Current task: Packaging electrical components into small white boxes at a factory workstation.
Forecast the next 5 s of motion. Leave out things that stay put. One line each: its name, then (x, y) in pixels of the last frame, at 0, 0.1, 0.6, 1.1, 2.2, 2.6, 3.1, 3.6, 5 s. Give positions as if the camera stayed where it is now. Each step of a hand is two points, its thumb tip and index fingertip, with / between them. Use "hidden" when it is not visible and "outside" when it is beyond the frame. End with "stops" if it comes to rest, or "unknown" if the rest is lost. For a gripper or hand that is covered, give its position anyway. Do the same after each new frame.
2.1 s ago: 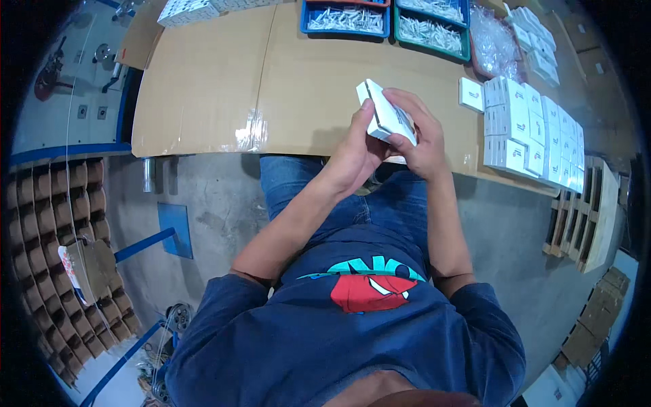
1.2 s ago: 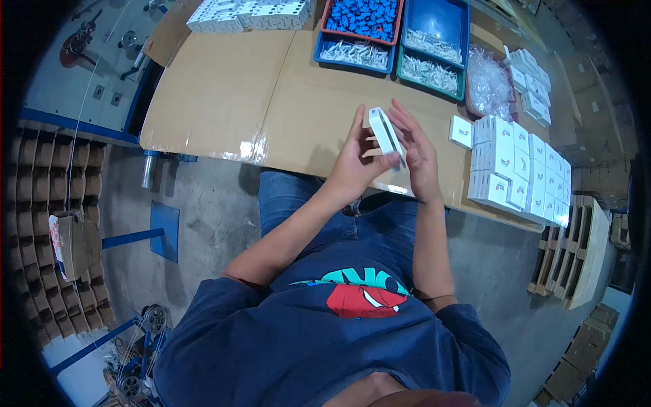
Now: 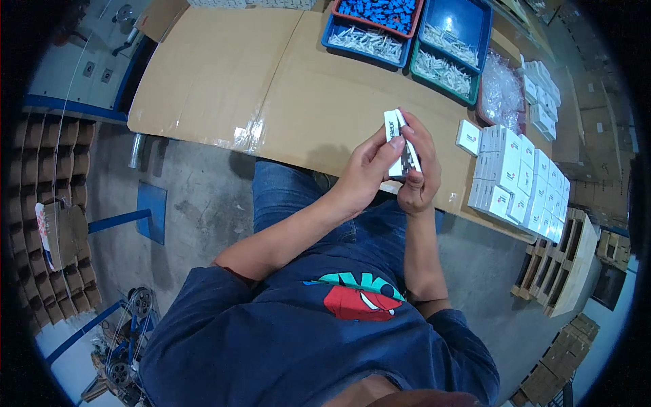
white square electrical plate base: (396, 144) (395, 143) (391, 132) (386, 132) (387, 129) (392, 135) (391, 147) (391, 150) (379, 141)
white square cover plate: (410, 141) (409, 140) (400, 122) (398, 126) (400, 123) (404, 140) (405, 152) (405, 151) (395, 141)
left hand: (396, 137)/(405, 123) (394, 135)/(404, 123) (358, 100)/(402, 120) (367, 108)/(401, 121) (390, 123)/(402, 121) (402, 181)/(379, 107) (385, 130)/(400, 133) (387, 136)/(401, 135) (379, 130)/(396, 139)
right hand: (417, 174)/(402, 123) (412, 170)/(401, 121) (402, 155)/(401, 117) (395, 155)/(396, 115) (419, 146)/(404, 118) (386, 163)/(398, 111) (393, 182)/(396, 120) (410, 170)/(394, 126) (377, 173)/(395, 120)

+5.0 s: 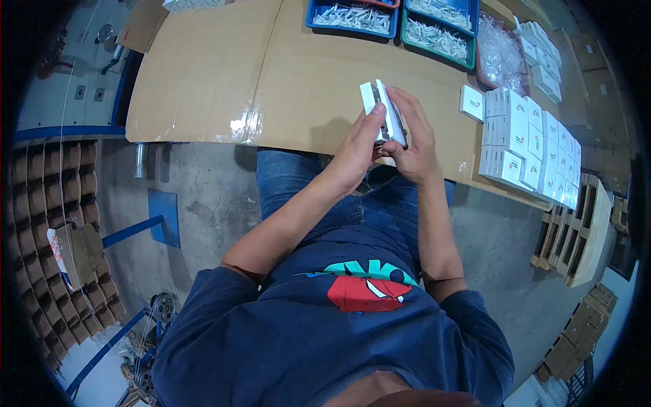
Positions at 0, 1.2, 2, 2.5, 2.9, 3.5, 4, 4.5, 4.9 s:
white square electrical plate base: (375, 114) (384, 120) (383, 119) (384, 125) (387, 122) (373, 120) (382, 127) (382, 128) (373, 125)
white square cover plate: (392, 112) (400, 112) (396, 123) (401, 125) (403, 122) (386, 118) (394, 124) (394, 126) (384, 116)
left hand: (374, 102)/(394, 110) (383, 112)/(401, 116) (370, 104)/(381, 103) (382, 113)/(394, 109) (386, 113)/(392, 102) (384, 125)/(368, 83) (395, 131)/(380, 92) (392, 129)/(378, 95) (343, 92)/(383, 108)
right hand: (376, 148)/(389, 90) (410, 144)/(394, 95) (386, 146)/(387, 99) (406, 142)/(385, 101) (410, 138)/(388, 98) (386, 134)/(382, 95) (399, 137)/(392, 100) (397, 137)/(391, 102) (387, 152)/(391, 107)

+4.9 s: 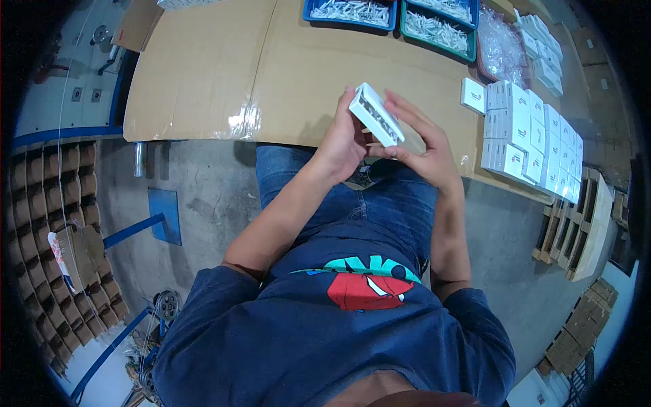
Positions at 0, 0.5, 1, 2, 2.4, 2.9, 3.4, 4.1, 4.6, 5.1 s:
white square electrical plate base: (373, 119) (384, 119) (392, 122) (398, 127) (400, 128) (391, 133) (382, 121) (381, 131) (383, 124) (349, 107)
white square cover plate: (384, 110) (394, 111) (406, 112) (412, 125) (417, 124) (407, 134) (396, 121) (396, 128) (396, 116) (401, 108)
left hand: (342, 86)/(384, 101) (379, 103)/(396, 115) (393, 118)/(409, 126) (411, 151)/(387, 90) (397, 142)/(383, 92) (397, 134)/(396, 111) (397, 146)/(369, 87) (388, 158)/(377, 102) (392, 153)/(374, 93) (332, 100)/(343, 96)
right hand: (388, 146)/(391, 100) (399, 137)/(399, 96) (415, 134)/(399, 102) (437, 150)/(406, 99) (404, 145)/(398, 97) (411, 152)/(393, 113) (397, 148)/(396, 97) (395, 144)/(394, 115) (399, 132)/(399, 102) (415, 100)/(413, 96)

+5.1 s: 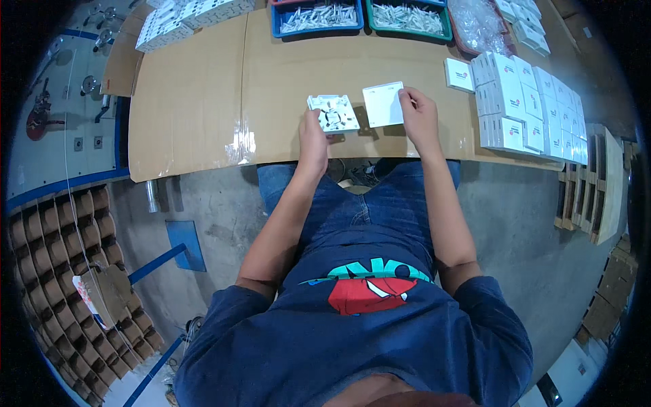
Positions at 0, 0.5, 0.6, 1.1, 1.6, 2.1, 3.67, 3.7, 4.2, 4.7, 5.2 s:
white square electrical plate base: (334, 114) (333, 106) (336, 106) (335, 100) stops
small clear plastic bag: hidden hidden hidden hidden hidden hidden (408, 86) (405, 85) (377, 103) (375, 120) (368, 122)
left hand: (317, 110)/(327, 103) (345, 124)/(304, 94) (342, 128)/(306, 92) (341, 125)/(313, 92) (328, 124)/(307, 101) (330, 124)/(311, 101) (391, 77)/(398, 64) (388, 77)/(397, 65) (380, 108)/(374, 99) (376, 128)/(378, 125) (368, 128)/(371, 132)
right hand: (398, 92)/(396, 89) (393, 109)/(405, 90) (391, 115)/(404, 92) (388, 122)/(397, 101) (404, 108)/(414, 92) (494, 30)/(495, 28) (422, 93)/(413, 88) (420, 95)/(411, 90) (390, 106)/(389, 85) (387, 125)/(387, 112) (383, 127)/(387, 123)

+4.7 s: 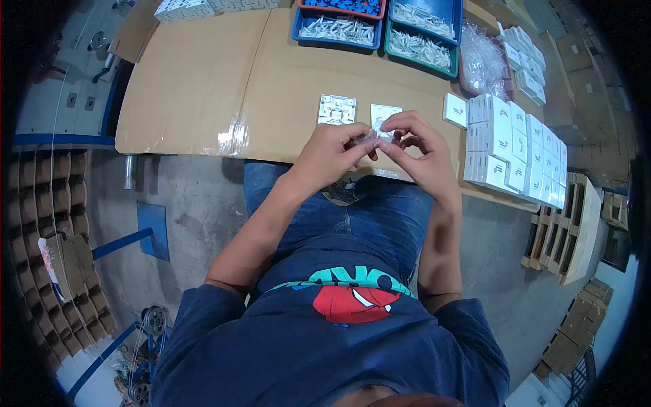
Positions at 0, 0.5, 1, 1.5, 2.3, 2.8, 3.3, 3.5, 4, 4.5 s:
small clear plastic bag: (376, 137) (368, 138) (364, 132) (361, 129) (354, 140) (310, 112) (312, 116) (309, 117) (311, 118) (310, 111)
small white wrapped screw: hidden hidden hidden hidden hidden hidden hidden hidden (363, 36) (350, 92)
left hand: (376, 145)/(378, 142) (367, 143)/(369, 148) (364, 144)/(362, 129) (365, 147)/(363, 118) (359, 151)/(358, 125) (321, 116)/(313, 96) (323, 120)/(313, 102) (320, 121)/(311, 103) (321, 122)/(310, 103) (320, 114)/(310, 96)
right hand: (387, 144)/(389, 132) (381, 146)/(386, 143) (380, 143)/(383, 138) (366, 142)/(367, 134) (365, 146)/(363, 140) (378, 75)/(379, 69) (359, 40)/(354, 39) (352, 42)/(349, 39) (354, 35)/(354, 32) (342, 93)/(340, 89)

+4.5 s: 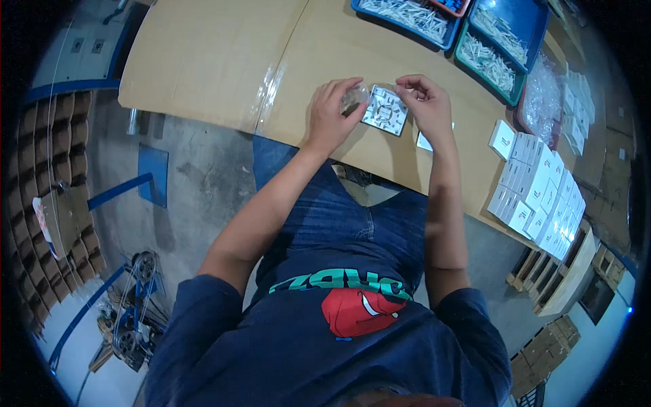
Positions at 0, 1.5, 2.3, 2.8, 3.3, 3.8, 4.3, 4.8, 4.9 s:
small clear plastic bag: (355, 98) (372, 97) (349, 100) (345, 100) (347, 101) (356, 101) stops
small white wrapped screw: (405, 89) (380, 93) hidden hidden hidden hidden hidden hidden hidden
small white wrapped screw: hidden hidden hidden hidden (464, 53) (408, 81) (370, 102) (366, 104) hidden
left hand: (366, 104)/(359, 82) (381, 119)/(367, 86) (364, 107)/(354, 87) (360, 106)/(350, 89) (362, 109)/(350, 90) (371, 109)/(361, 87) stops
right hand: (396, 87)/(394, 82) (393, 94)/(386, 90) (404, 86)/(400, 76) (458, 56)/(461, 55) (459, 55)/(461, 56) (414, 86)/(413, 79) (373, 100)/(372, 95) (370, 103)/(370, 98) (369, 105)/(369, 100)

